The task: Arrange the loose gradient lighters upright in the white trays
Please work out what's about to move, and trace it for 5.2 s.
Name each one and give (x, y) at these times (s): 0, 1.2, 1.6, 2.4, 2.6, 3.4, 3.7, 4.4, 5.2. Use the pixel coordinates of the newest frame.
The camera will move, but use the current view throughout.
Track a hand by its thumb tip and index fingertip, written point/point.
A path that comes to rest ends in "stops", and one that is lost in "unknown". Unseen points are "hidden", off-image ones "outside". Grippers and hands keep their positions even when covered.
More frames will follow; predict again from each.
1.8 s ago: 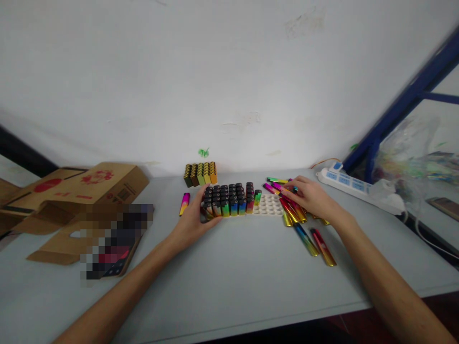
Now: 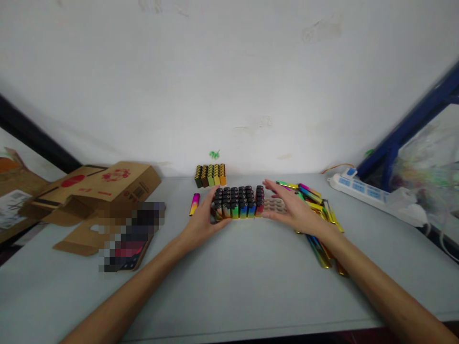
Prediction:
red-gold gradient lighters: (260, 200) (288, 198) (315, 193) hidden hidden hidden hidden hidden hidden
green-gold gradient lighter: hidden (259, 205) (259, 205) (259, 205) (259, 205) (265, 201) (296, 197) (307, 214) hidden
purple-gold gradient lighter: hidden hidden hidden hidden hidden (258, 202) (258, 202) (258, 202) (280, 192)
right hand: (264, 215)/(263, 181) (287, 197)/(284, 186) (312, 195)/(306, 184) (297, 193)/(294, 189) (277, 201)/(272, 186) (264, 204)/(263, 192) (290, 194)/(289, 189) (291, 196)/(289, 190) (282, 189)/(281, 182)

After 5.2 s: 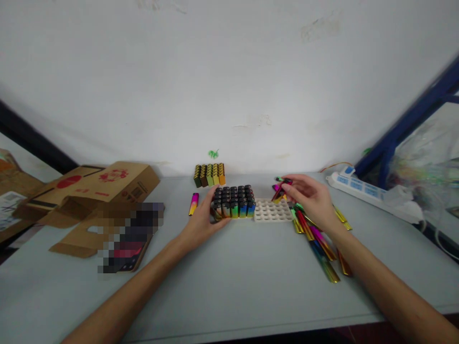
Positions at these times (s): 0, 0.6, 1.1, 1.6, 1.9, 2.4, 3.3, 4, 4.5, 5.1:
white tray of gradient lighters: (234, 206) (234, 206) (233, 208) (232, 223) (244, 230) (247, 224) (248, 220) stops
empty white tray: (273, 210) (273, 210) (268, 208) (260, 199) (240, 201) (242, 196) stops
purple-gold gradient lighter: (280, 191) (306, 194) hidden hidden hidden hidden hidden hidden hidden hidden
left hand: (229, 218)/(220, 185) (229, 217)/(220, 185) (228, 221)/(221, 188) (222, 238)/(223, 201) (234, 244)/(232, 209) (240, 240)/(235, 203) (241, 234)/(234, 202) stops
right hand: (282, 188)/(280, 180) (299, 195)/(300, 194) (269, 218)/(264, 200) (260, 207)/(258, 192) (246, 202)/(241, 195) (286, 213)/(278, 201) (291, 213)/(290, 194) (280, 193)/(277, 188) (261, 231)/(253, 190) (264, 230)/(257, 197)

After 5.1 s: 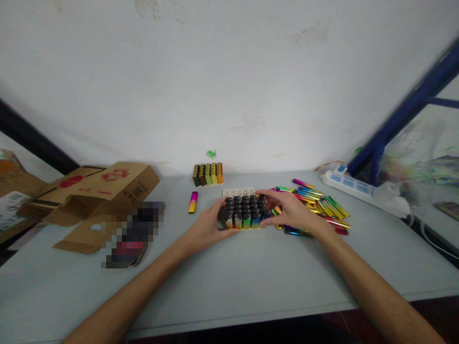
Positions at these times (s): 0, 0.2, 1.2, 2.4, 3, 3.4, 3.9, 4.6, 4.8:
blue-gold gradient lighters: (264, 209) (270, 207) (272, 203) hidden hidden hidden hidden hidden hidden
bunch of green and pink gradient lighters: hidden hidden (263, 210) (276, 200) (273, 201) hidden hidden hidden hidden
red-gold gradient lighter: hidden hidden hidden hidden (262, 209) (265, 206) (277, 203) hidden hidden
right hand: (260, 226)/(254, 194) (263, 215)/(259, 194) (265, 198)/(262, 191) (273, 199)/(268, 190) (270, 201)/(264, 194) (265, 208)/(259, 202) (272, 198)/(268, 197) (251, 224)/(248, 191) (255, 217)/(251, 192)

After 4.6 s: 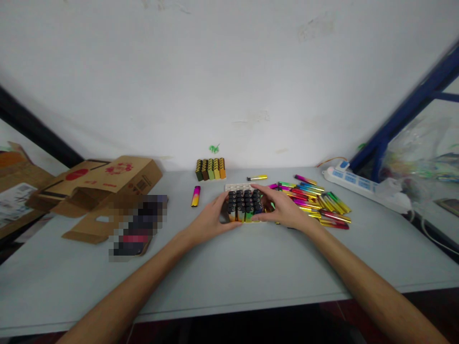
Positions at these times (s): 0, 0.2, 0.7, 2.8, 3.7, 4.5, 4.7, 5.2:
bunch of blue and red gradient lighters: (257, 204) (263, 201) (277, 195) hidden hidden hidden hidden hidden
right hand: (253, 217)/(250, 186) (257, 211)/(253, 187) (270, 193)/(267, 189) (271, 192)/(267, 184) (257, 204)/(253, 195) (262, 198)/(260, 184) (250, 215)/(249, 182) (248, 208)/(248, 188)

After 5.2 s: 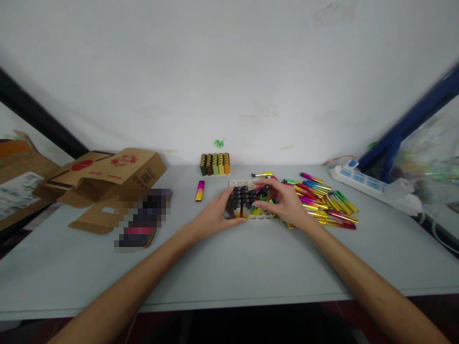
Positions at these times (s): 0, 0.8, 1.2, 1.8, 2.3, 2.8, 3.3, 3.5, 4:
bunch of pink gradient lighters: (260, 196) (277, 189) (273, 193) hidden hidden hidden hidden hidden hidden
green-gold gradient lighter: (258, 208) (295, 247) stops
bunch of blue and green gradient lighters: hidden hidden (253, 198) (255, 200) (271, 190) (273, 196) hidden hidden hidden
pink-gold gradient lighter: hidden hidden hidden hidden (253, 202) (253, 202) (253, 202) (256, 201) (273, 192)
right hand: (253, 204)/(253, 183) (269, 187)/(271, 179) (267, 187)/(267, 183) (251, 209)/(249, 192) (268, 188)/(266, 178) (270, 191)/(270, 183) (254, 205)/(250, 188) (253, 203)/(249, 195) (272, 190)/(267, 184)

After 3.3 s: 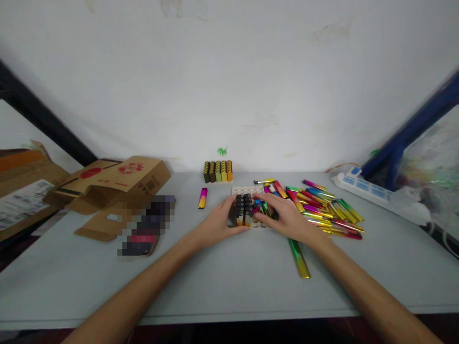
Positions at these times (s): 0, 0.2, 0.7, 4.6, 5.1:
pink-gold gradient lighter: (256, 210) (259, 209) (276, 199) hidden hidden
left hand: (248, 229)/(242, 198) (248, 229)/(242, 197) (248, 229)/(242, 196) (251, 221)/(223, 269) (224, 184)/(227, 192)
right hand: (257, 213)/(253, 196) (256, 212)/(252, 203) (275, 198)/(270, 192) (270, 194)/(271, 193) (269, 198)/(270, 188)

